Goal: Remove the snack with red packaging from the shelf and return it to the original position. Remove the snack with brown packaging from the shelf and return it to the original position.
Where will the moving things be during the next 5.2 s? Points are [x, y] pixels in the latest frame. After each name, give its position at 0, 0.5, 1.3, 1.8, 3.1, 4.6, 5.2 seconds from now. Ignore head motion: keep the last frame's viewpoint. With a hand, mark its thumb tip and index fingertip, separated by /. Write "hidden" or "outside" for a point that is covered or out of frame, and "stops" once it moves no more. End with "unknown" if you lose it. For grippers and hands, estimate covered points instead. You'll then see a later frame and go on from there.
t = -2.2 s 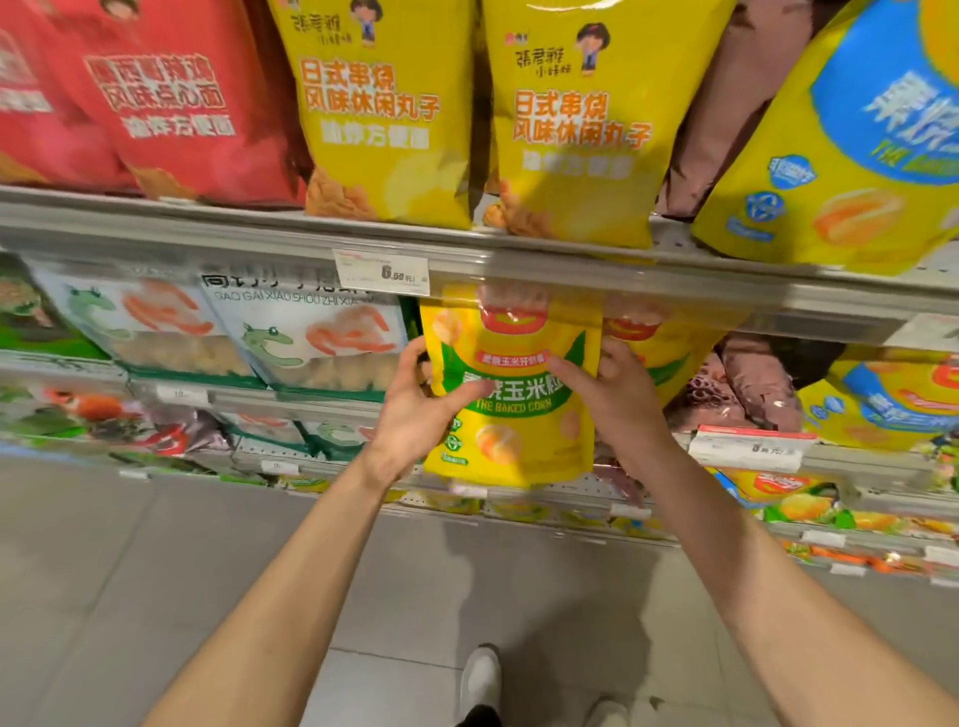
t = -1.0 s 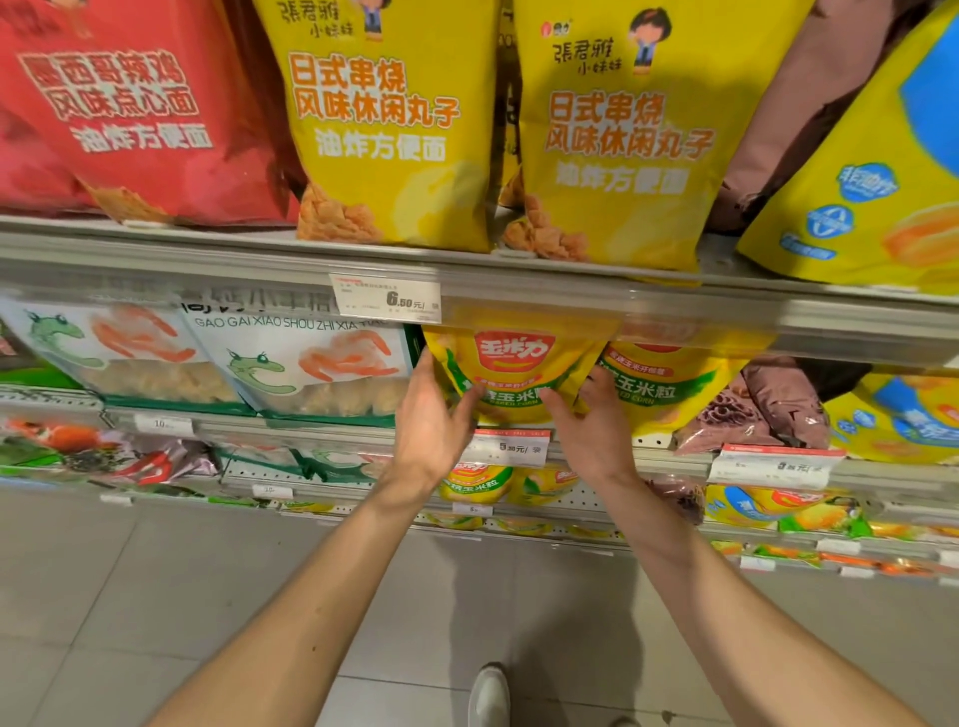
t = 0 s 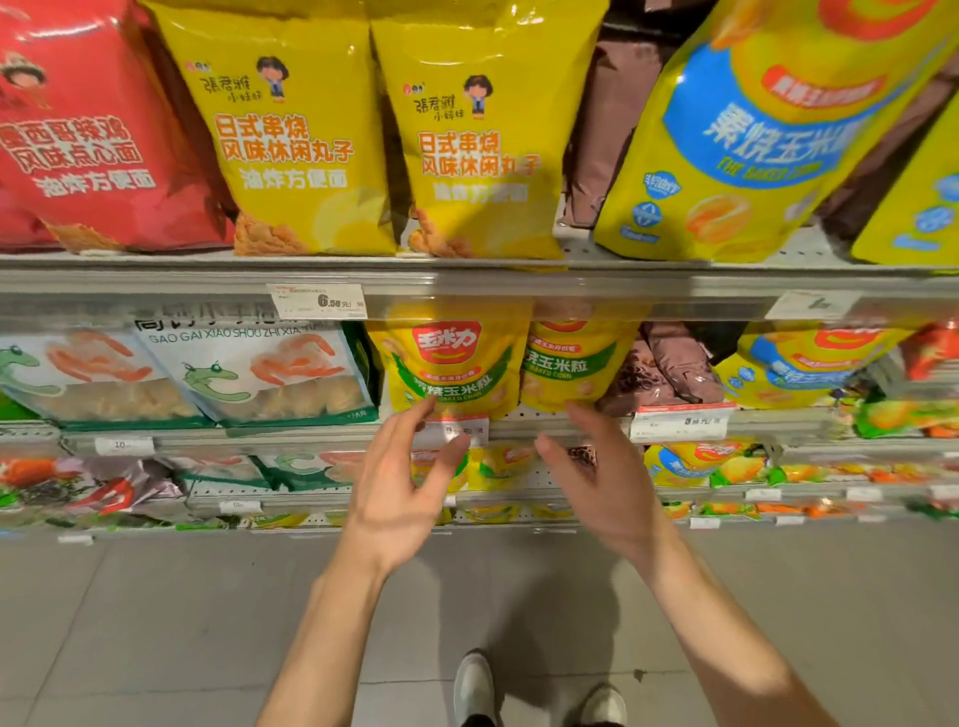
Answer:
brown chocolate ring snack bag: [685, 364] [685, 364] [699, 371] [688, 375] [695, 367] [790, 433] outside
left hand: [461, 437]/[433, 395] [638, 454]/[596, 416] [721, 353]/[680, 359] [700, 352]/[671, 353] [687, 338]/[689, 346] [853, 413]/[807, 411] outside
right hand: [542, 440]/[560, 405] [738, 458]/[744, 426] [767, 387]/[766, 370] [761, 374]/[752, 377] [727, 322]/[720, 319] [884, 416]/[848, 415] outside

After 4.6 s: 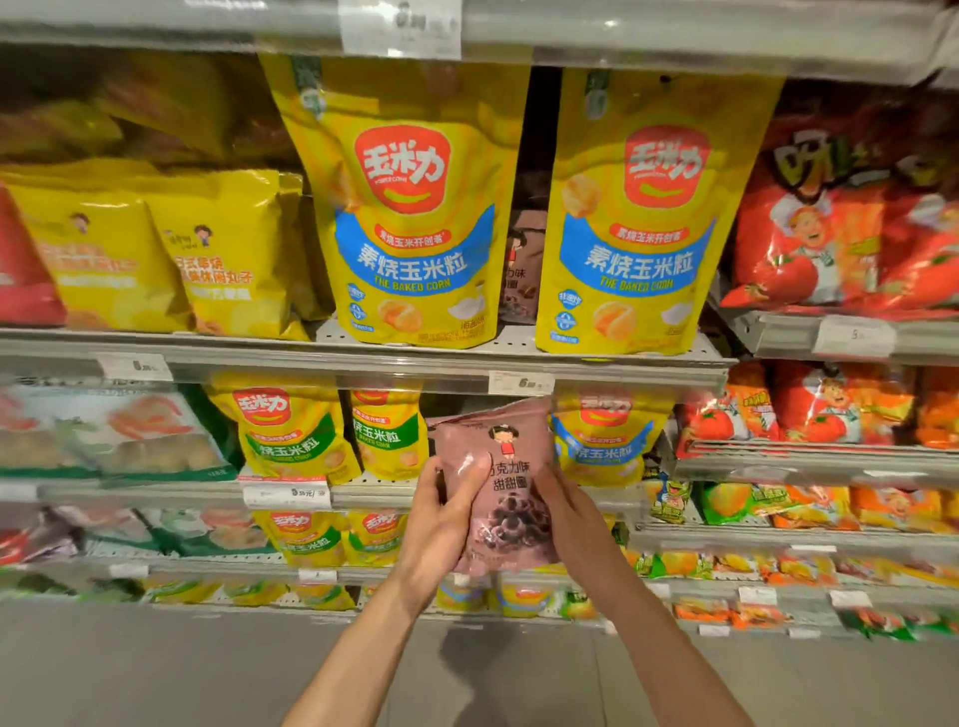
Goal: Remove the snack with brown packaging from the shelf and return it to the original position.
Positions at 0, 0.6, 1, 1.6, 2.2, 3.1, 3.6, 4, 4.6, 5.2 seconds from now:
brown chocolate ring snack bag: [502, 487] [482, 365] [397, 316] [301, 293] [208, 310] [174, 334] [340, 283] [379, 273] [372, 289] [432, 266]
brown chocolate ring snack bag: hidden hidden hidden hidden hidden hidden hidden hidden [346, 204] [361, 254]
yellow corn snack pouch with blue band: [408, 210] [408, 210] [408, 210] [408, 210] [394, 218] [399, 271] [519, 297] [529, 304] [521, 308] [590, 316]
left hand: [488, 461]/[480, 463] [490, 338]/[445, 314] [385, 300]/[343, 248] [264, 267]/[239, 234] [141, 285]/[147, 252] [108, 319]/[126, 290] [308, 264]/[301, 243] [369, 256]/[340, 227] [359, 271]/[319, 259] [432, 253]/[376, 249]
right hand: [535, 468]/[521, 468] [559, 343]/[547, 315] [442, 290]/[464, 260] [418, 214]/[511, 196] [405, 217]/[437, 198] [419, 257]/[435, 235] [539, 292]/[558, 263] [547, 299]/[569, 271] [539, 297]/[561, 274] [616, 306]/[634, 276]

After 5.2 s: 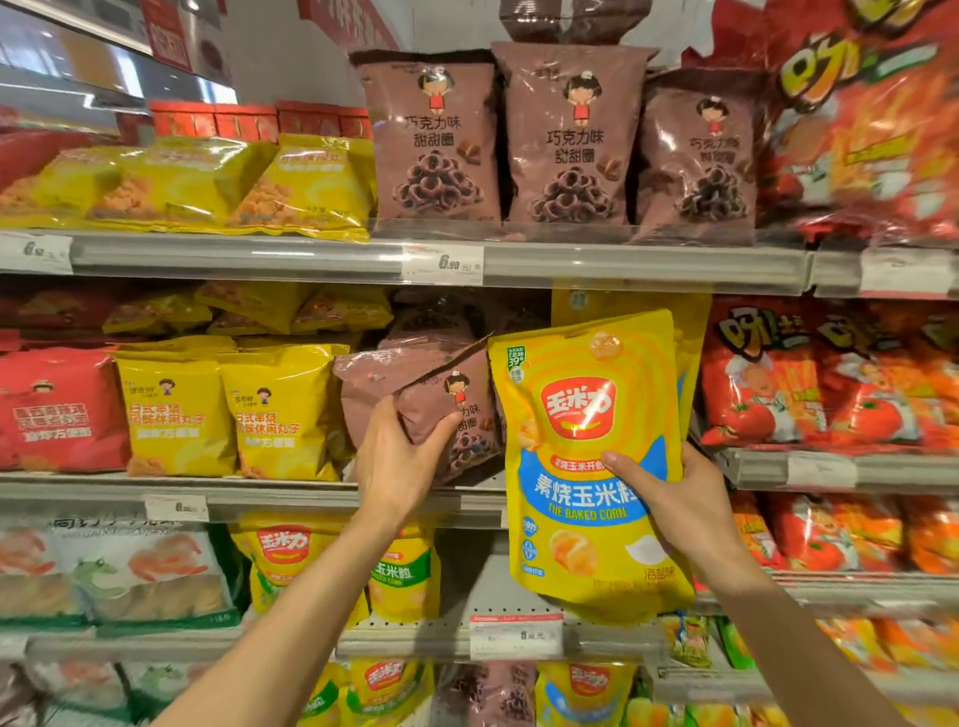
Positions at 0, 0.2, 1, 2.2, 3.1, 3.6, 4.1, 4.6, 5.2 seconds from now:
brown chocolate ring snack bag: [454, 415] [481, 417] [480, 429] [497, 428] stops
yellow corn snack pouch with blue band: [590, 465] [608, 467] [593, 472] [500, 688] [506, 584] [500, 582] [495, 577] [504, 572] [505, 568]
left hand: [458, 411]/[411, 407] [489, 417]/[437, 412] [479, 450]/[434, 405] [481, 722]/[462, 683] [440, 598]/[439, 612] [434, 590]/[438, 607] [434, 582]/[439, 593] [457, 580]/[452, 582] [458, 603]/[452, 564]
right hand: [610, 457]/[623, 429] [628, 462]/[639, 438] [615, 471]/[629, 442] [527, 699]/[530, 662] [525, 563]/[531, 556] [516, 587]/[535, 570] [523, 570]/[538, 550] [522, 593]/[540, 582] [520, 576]/[538, 563]

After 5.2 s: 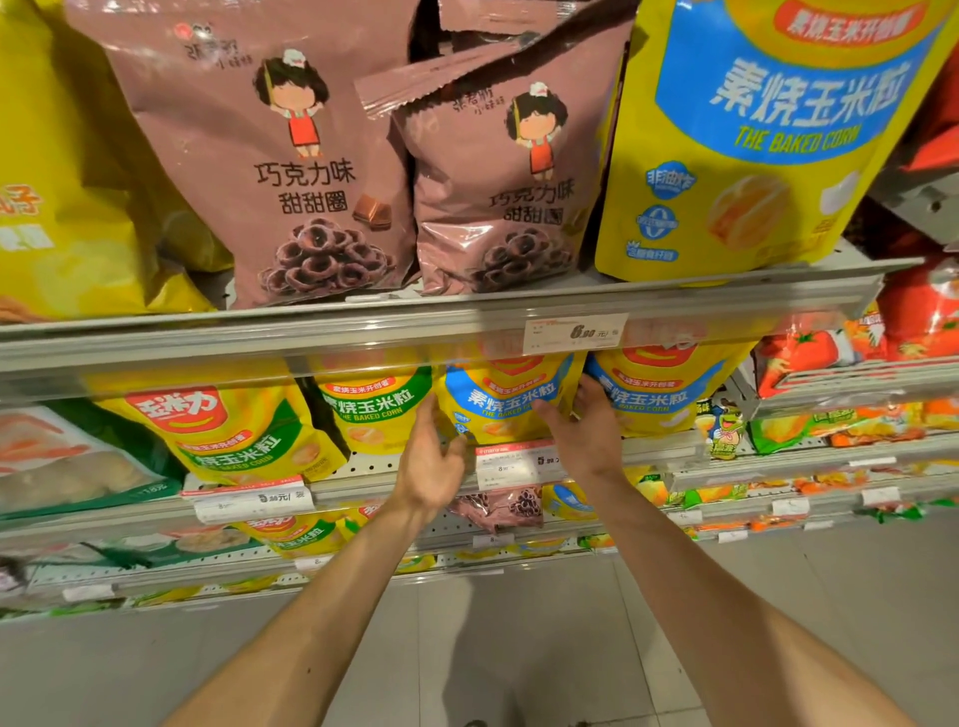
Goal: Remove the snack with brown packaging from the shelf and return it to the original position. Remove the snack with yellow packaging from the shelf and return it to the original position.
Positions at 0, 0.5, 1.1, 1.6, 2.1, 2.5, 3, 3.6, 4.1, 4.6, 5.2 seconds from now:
yellow corn snack pouch with blue band: [509, 390] [508, 396] [465, 409] stops
brown chocolate ring snack bag: hidden hidden [520, 497] [520, 497] [520, 497] [520, 497] [512, 507] [517, 529] [524, 538] [515, 524] [485, 548]
brown chocolate ring snack bag: hidden hidden [479, 502] [479, 502] [479, 502] [479, 502] [476, 506] [472, 510] [479, 510] [465, 505] [444, 547]
left hand: [457, 441]/[442, 395] [462, 455]/[446, 404] [508, 571]/[465, 514] outside/[531, 718] [479, 587]/[461, 557] [496, 514]/[478, 491] [509, 511]/[487, 490] [465, 510]/[455, 492] [480, 486]/[475, 509] [467, 516]/[460, 505] [483, 564]/[453, 533]
right hand: [534, 401]/[556, 382] [536, 427]/[559, 397] [607, 548]/[621, 489] outside/[771, 658] [574, 587]/[588, 549] [529, 524]/[539, 504] [528, 519]/[533, 507] [527, 532]/[530, 514] [540, 546]/[532, 519] [532, 528]/[524, 517] [501, 553]/[494, 538]

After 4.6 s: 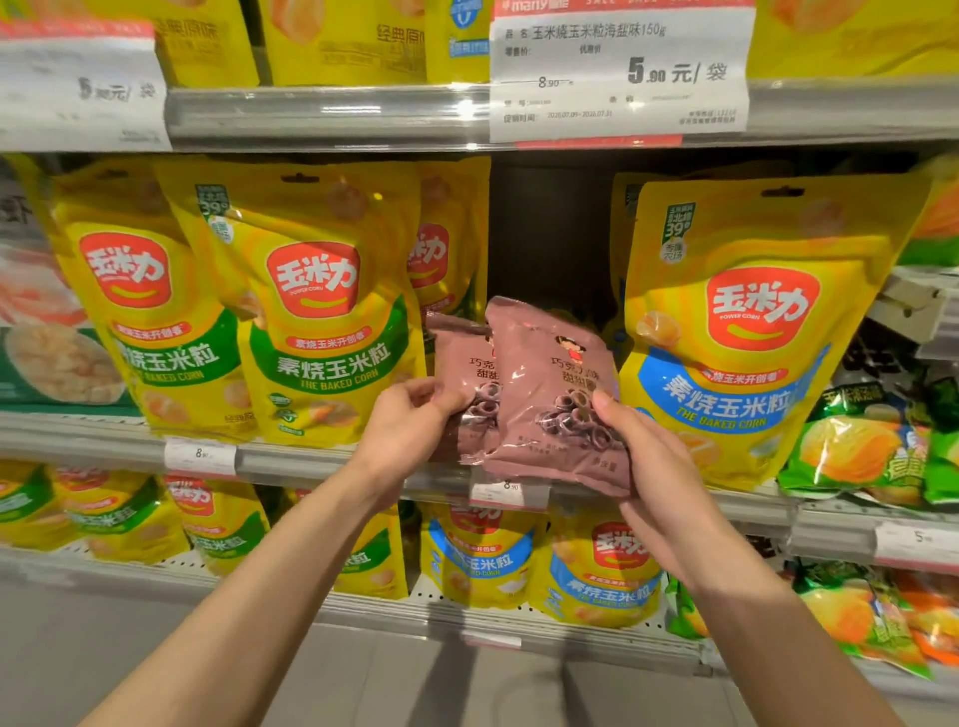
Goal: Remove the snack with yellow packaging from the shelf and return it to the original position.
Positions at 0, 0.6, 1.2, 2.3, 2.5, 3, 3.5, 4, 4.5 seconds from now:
brown chocolate ring snack bag: [554, 402] [485, 424] [482, 412] hidden hidden hidden hidden hidden hidden
brown chocolate ring snack bag: [466, 382] [405, 394] hidden hidden hidden hidden hidden hidden hidden
left hand: [465, 394]/[458, 390] [472, 403]/[433, 416] [478, 405]/[438, 407] unknown
right hand: [591, 399]/[574, 395] [518, 433]/[509, 413] [516, 382]/[515, 398] unknown

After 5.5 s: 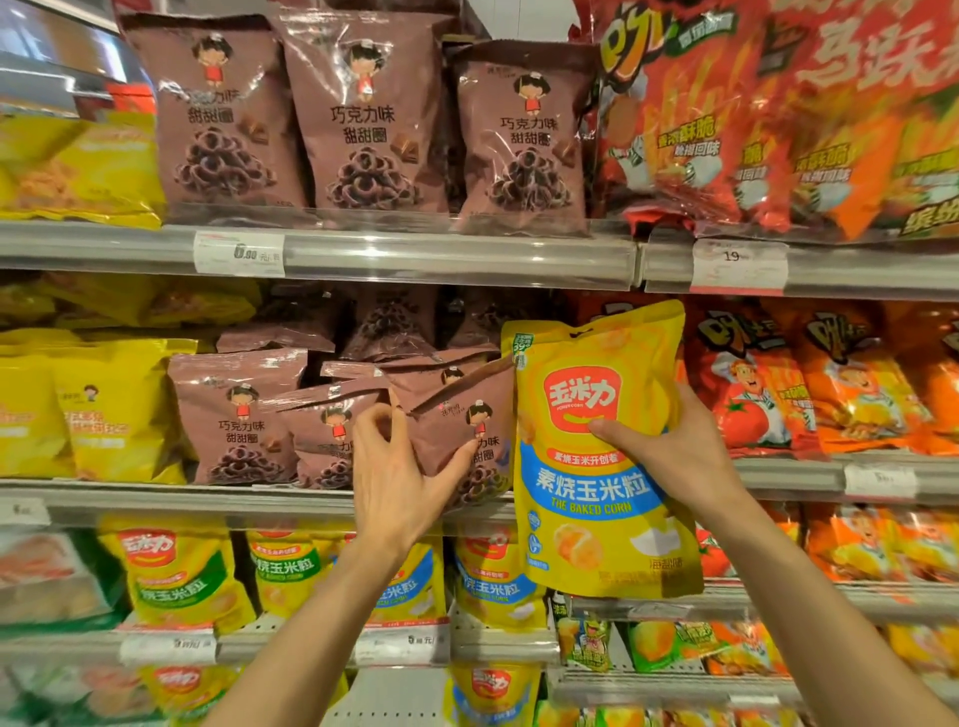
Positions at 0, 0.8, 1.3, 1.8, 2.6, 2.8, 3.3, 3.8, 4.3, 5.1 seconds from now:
brown chocolate ring snack bag: [465, 435] [527, 427] [505, 415] [505, 415] [505, 415] [505, 415] [505, 415] [505, 415] [505, 415] hidden
brown chocolate ring snack bag: [427, 378] [431, 412] [444, 412] [458, 420] [448, 415] [448, 415] [448, 415] [448, 415] [448, 415] hidden
yellow corn snack pouch with blue band: [599, 454] [647, 454] [604, 455] [586, 458] [605, 492] [584, 503] [435, 548] [273, 570] [323, 714] outside
left hand: [471, 441]/[408, 411] [519, 434]/[473, 376] [453, 457]/[454, 406] [454, 455]/[429, 392] [577, 497]/[547, 465] [551, 526]/[529, 490] [391, 587]/[380, 546] [219, 602]/[224, 561] outside/[272, 700] outside
right hand: [592, 424]/[632, 380] [657, 429]/[691, 388] [614, 426]/[646, 388] [596, 429]/[625, 391] [627, 472]/[651, 430] [610, 495]/[629, 450] [447, 546]/[479, 489] [248, 566]/[312, 508] [312, 720]/[376, 634] outside

